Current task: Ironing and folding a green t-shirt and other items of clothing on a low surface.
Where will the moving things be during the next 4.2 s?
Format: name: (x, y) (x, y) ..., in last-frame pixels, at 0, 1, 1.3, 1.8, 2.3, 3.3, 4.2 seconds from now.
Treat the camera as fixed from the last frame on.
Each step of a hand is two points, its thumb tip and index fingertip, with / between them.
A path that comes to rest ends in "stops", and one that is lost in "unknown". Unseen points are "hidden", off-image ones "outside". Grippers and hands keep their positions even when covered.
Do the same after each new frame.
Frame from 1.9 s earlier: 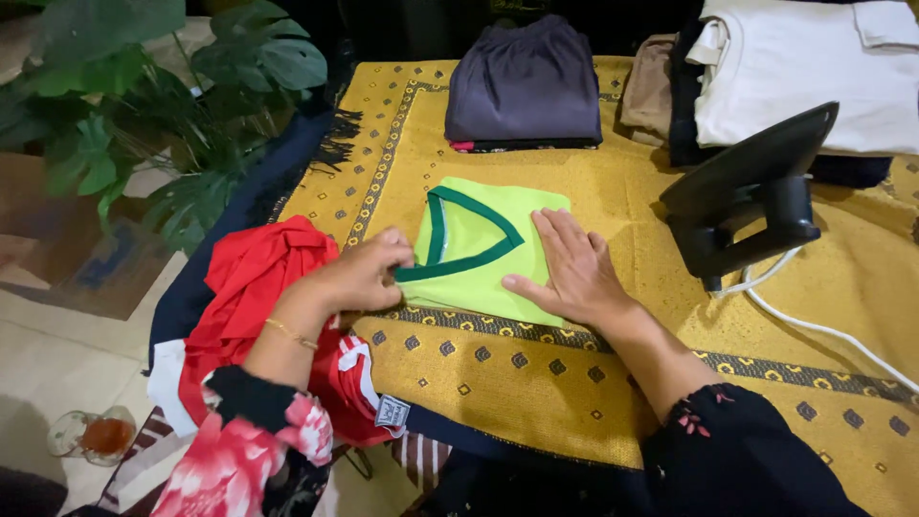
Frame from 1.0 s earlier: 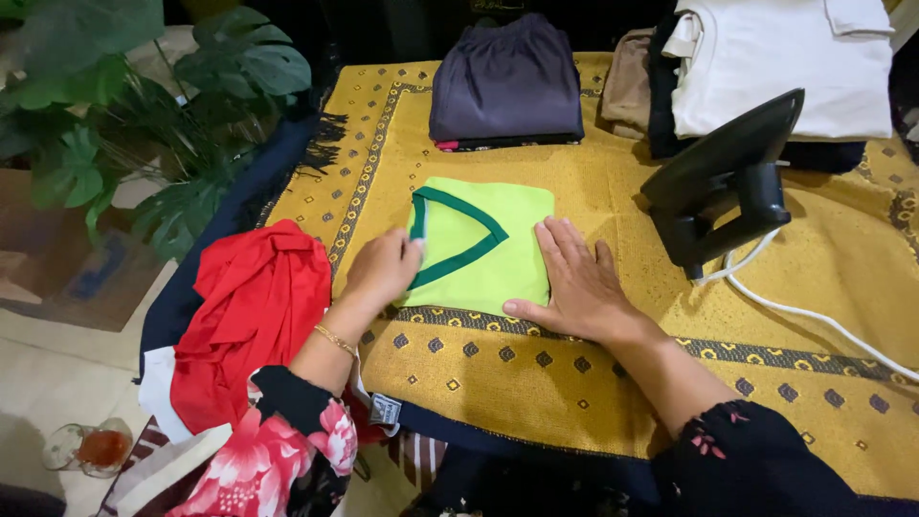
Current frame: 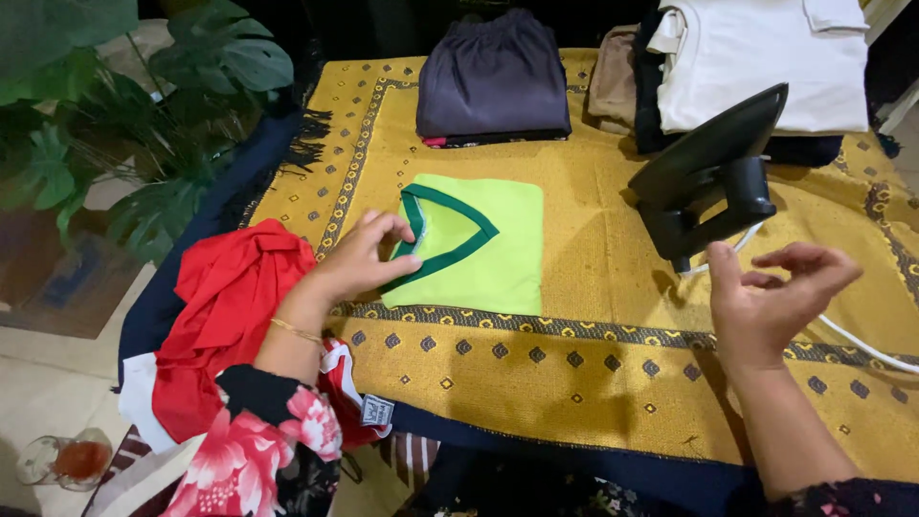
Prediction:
black clothes iron: (708, 177) (592, 166) (521, 221) (524, 254) (500, 262) (518, 217) (536, 217)
left hand: (416, 270)/(414, 244) (417, 219)/(398, 181) (393, 201)/(383, 182) (399, 209)/(411, 206) (383, 199)/(399, 202) (384, 196)/(389, 188) (386, 201)/(387, 192)
right hand: (719, 240)/(786, 248) (591, 146)/(626, 121) (475, 188)/(508, 163) (495, 241)/(524, 211) (463, 273)/(492, 232) (477, 199)/(508, 168) (493, 185)/(530, 165)

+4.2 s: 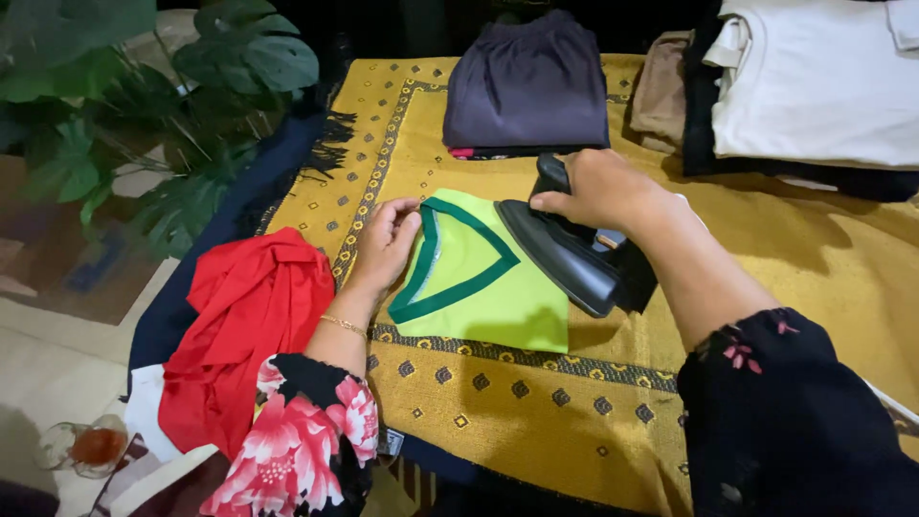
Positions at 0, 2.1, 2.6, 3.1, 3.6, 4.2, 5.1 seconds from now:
black clothes iron: (577, 247) (899, 215) (850, 185) (868, 195) (862, 193) (863, 192) (842, 198)
left hand: (415, 217)/(417, 206) (417, 218)/(413, 203) (416, 218)/(410, 203) (418, 221)/(410, 205) (417, 220)/(410, 205) (415, 218)/(408, 204) (442, 273)/(413, 256)
right hand: (531, 208)/(571, 188) outside (879, 216)/(899, 214) (899, 208)/outside (880, 230)/(912, 226) (874, 228)/(918, 230) (541, 246)/(568, 263)

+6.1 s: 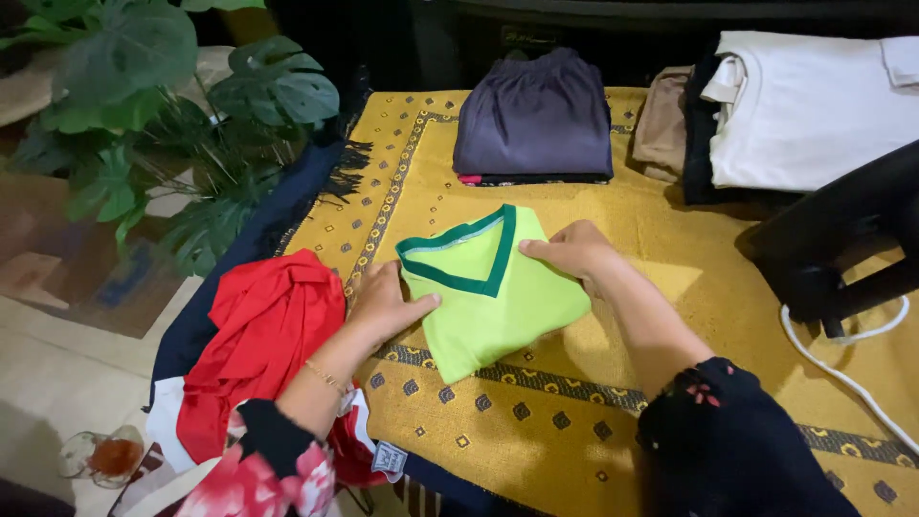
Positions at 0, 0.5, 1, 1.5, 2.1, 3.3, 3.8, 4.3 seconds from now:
lime green V-neck t-shirt: (491, 292) (486, 260) (493, 144) (489, 129) (515, 106) stops
red jersey with white trim: (258, 337) (258, 337) (258, 337) (258, 337) (258, 337) (419, 216) (434, 248) (466, 266)
left hand: (435, 298)/(403, 267) (430, 252)/(419, 233) (441, 195)/(443, 122) (438, 161)/(439, 117) (351, 258)/(327, 222) (197, 88)/(175, 67) (322, 191)/(298, 180) (443, 336)/(447, 312)
right hand: (522, 251)/(544, 259) (522, 228)/(512, 235) (553, 134)/(534, 112) (530, 147)/(541, 110) (531, 204)/(544, 155) (521, 172)/(511, 165) (566, 159)/(572, 149) (579, 135)/(572, 130)

